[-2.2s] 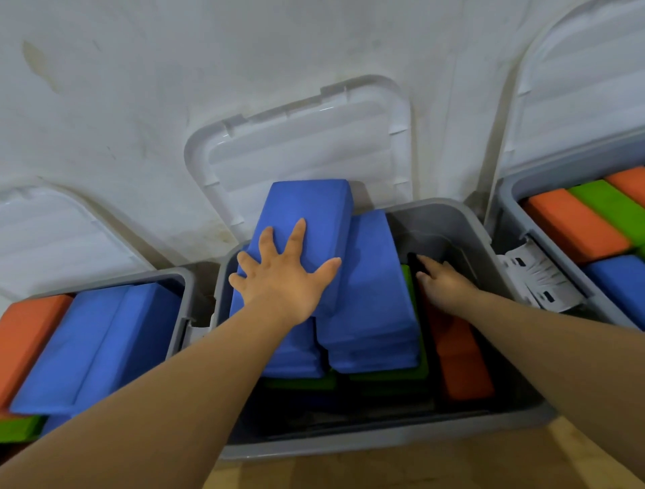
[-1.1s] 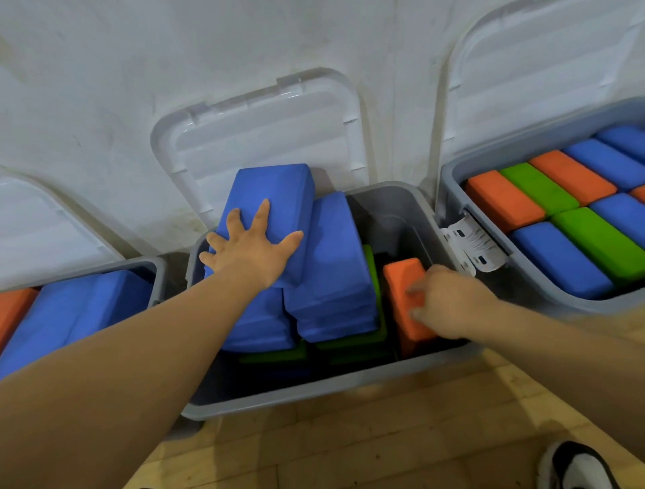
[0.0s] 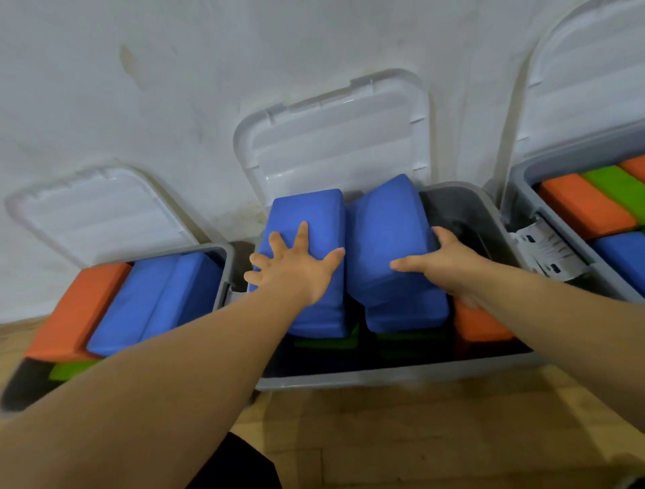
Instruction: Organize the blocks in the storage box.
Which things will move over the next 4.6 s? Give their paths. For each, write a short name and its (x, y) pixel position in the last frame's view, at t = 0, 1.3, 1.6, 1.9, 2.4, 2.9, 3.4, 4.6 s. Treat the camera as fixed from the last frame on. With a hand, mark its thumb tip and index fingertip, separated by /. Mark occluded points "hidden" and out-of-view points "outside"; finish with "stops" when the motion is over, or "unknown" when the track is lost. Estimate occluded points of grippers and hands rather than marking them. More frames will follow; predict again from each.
blue foam block: (389, 240) (469, 202) (448, 225) (436, 228) (435, 231) (449, 234) stops
creased blue foam block: (407, 312) (407, 312) (407, 312) (407, 312) (407, 312) (387, 259) (380, 255) (315, 178)
left hand: (341, 249)/(301, 223) (351, 245)/(326, 220) (348, 242)/(324, 219) (345, 237)/(324, 214) (344, 239)/(324, 216) (342, 243)/(322, 220) (339, 243)/(320, 221) (317, 181)/(283, 158)
right hand: (388, 264)/(432, 229) (446, 172)/(461, 148) (425, 208)/(434, 189) (421, 211)/(423, 196) (420, 237)/(432, 214) (385, 259)/(402, 233) (391, 249)/(401, 219) (337, 150)/(324, 131)

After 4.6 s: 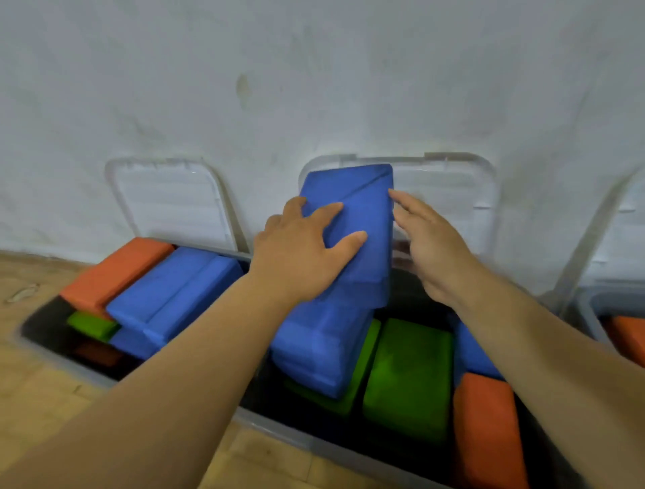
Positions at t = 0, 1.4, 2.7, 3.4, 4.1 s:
creased blue foam block: (353, 232) (326, 255) (318, 301) stops
green foam block: (409, 378) (426, 350) (369, 230) (350, 230) (333, 246)
green foam block: (400, 442) (400, 442) (400, 442) (409, 403) (408, 405)
left hand: (360, 233)/(337, 201) (361, 268)/(347, 244) (378, 245)/(356, 196) (365, 252)/(348, 192) (361, 253)/(345, 192)
right hand: (391, 210)/(384, 190) (417, 301)/(401, 267) (420, 236)/(418, 214) (376, 365)/(391, 335) (403, 369)/(383, 342)

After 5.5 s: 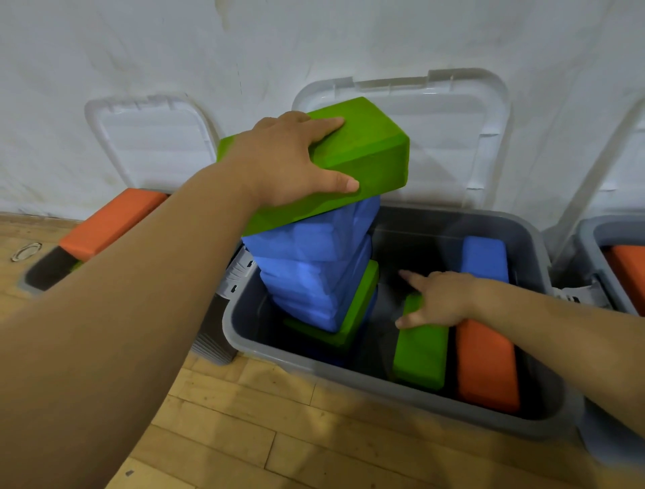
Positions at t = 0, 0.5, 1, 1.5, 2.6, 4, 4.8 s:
creased blue foam block: (310, 235) (310, 235) (310, 235) (310, 235) (310, 235) (421, 176) (390, 314)
green foam block: (322, 161) (340, 165) (464, 83) (462, 168) (432, 257) (440, 274) (440, 274)
left hand: (359, 181)/(340, 115) (371, 194)/(364, 125) (365, 201)/(336, 141) (353, 198)/(341, 172) (354, 201)/(341, 173) (321, 223)/(317, 210) (320, 226)/(317, 210)
right hand: (394, 324)/(401, 269) (410, 115)/(398, 125) (525, 61)/outside (463, 154)/(492, 76) (402, 261)/(427, 233) (439, 167)/(442, 126) (368, 250)/(388, 264)

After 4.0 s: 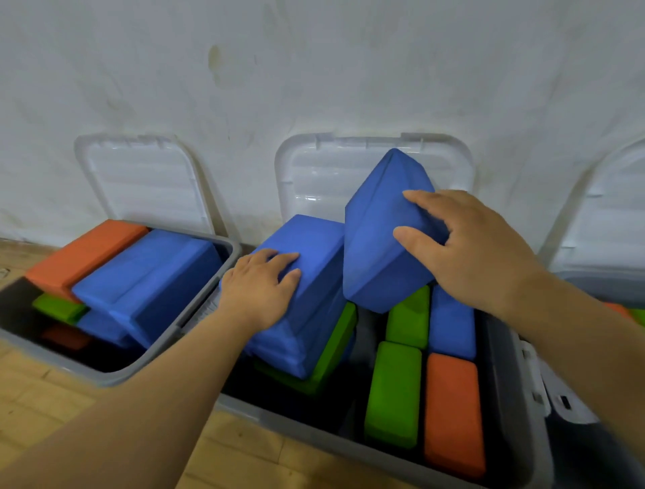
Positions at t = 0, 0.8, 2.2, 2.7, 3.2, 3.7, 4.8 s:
creased blue foam block: (388, 232) (356, 369) (348, 385) stops
blue foam block: (297, 264) (297, 264) (331, 258) (384, 256) (390, 276) (355, 280) (366, 305)
left hand: (295, 268)/(293, 253) (294, 271)/(293, 254) (340, 270)/(309, 237) (362, 254)/(358, 251) (323, 297)/(316, 277) (304, 306)/(301, 284) (302, 306)/(301, 284)
right hand: (403, 226)/(407, 186) (336, 301)/(358, 314) (354, 315)/(367, 242) (404, 234)/(424, 191) (388, 236)/(402, 196) (344, 243)/(356, 213) (347, 299)/(356, 275)

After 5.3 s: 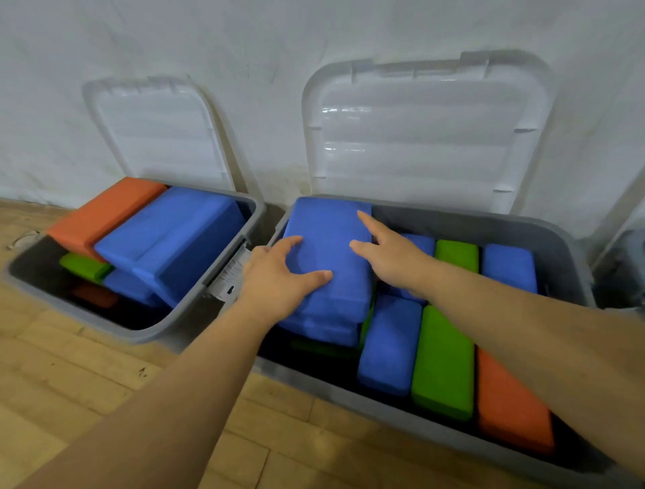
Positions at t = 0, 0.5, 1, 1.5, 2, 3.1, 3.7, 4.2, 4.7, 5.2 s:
blue foam block: (329, 257) (525, 298) (363, 313) stops
blue foam block: (322, 330) (322, 330) (327, 285) (334, 240) (499, 245) (506, 243) stops
green foam block: (328, 348) (328, 348) (328, 348) (328, 348) (328, 348) (322, 309) (310, 301) (285, 224) (197, 237) (194, 227)
blue foam block: hidden hidden hidden hidden hidden hidden hidden (282, 336) (282, 336) (297, 327)
left hand: (334, 271)/(300, 238) (447, 309)/(439, 278) (315, 320)/(285, 279) (315, 254)/(295, 229) (481, 292)/(469, 254) (266, 304)/(261, 268) (264, 301)/(257, 266) (252, 268)/(237, 223) (203, 258)/(179, 199) (224, 268)/(189, 219)
right hand: (349, 243)/(358, 211) (480, 259)/(510, 222) (334, 307)/(343, 268) (341, 227)/(352, 210) (496, 235)/(515, 182) (316, 302)/(338, 289) (315, 297)/(342, 251) (309, 213)/(329, 154) (272, 233)/(287, 194) (312, 312)/(340, 302)

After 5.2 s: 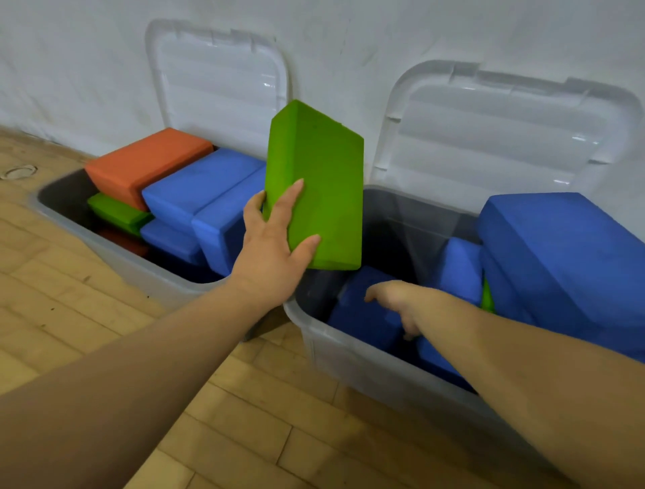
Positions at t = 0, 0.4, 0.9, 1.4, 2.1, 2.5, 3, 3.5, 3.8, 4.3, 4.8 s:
blue foam block: (569, 260) (569, 260) (569, 260) (569, 260) (569, 260) (569, 260) (569, 260) (569, 260) (569, 260) (569, 260) (563, 273)
green foam block: (316, 187) (309, 187) (301, 190) (300, 186) (371, 263) (372, 278) (355, 257) (369, 297) (370, 305) (370, 301) (380, 326)
blue foam block: (365, 308) (367, 302) (366, 287) (380, 279) (484, 270) (487, 279) (449, 269) (408, 314) (400, 328) (401, 324) (414, 325)
left hand: (317, 235)/(300, 178) (307, 235)/(280, 183) (303, 233)/(273, 184) (304, 237)/(271, 189) (382, 224)/(357, 204) (377, 257)/(372, 226) (356, 215)/(332, 178) (387, 268)/(374, 242) (376, 291)/(373, 257) (372, 278)/(366, 253) (461, 247)/(443, 217)
right hand: (366, 297)/(387, 292) (354, 313)/(379, 313) (353, 297)/(396, 276) (368, 276)/(394, 244) (483, 214)/(480, 204) (459, 245)/(470, 248) (436, 211)/(446, 170) (412, 271)/(414, 248) (402, 298)/(410, 267) (396, 294)/(404, 258) (514, 258)/(512, 205)

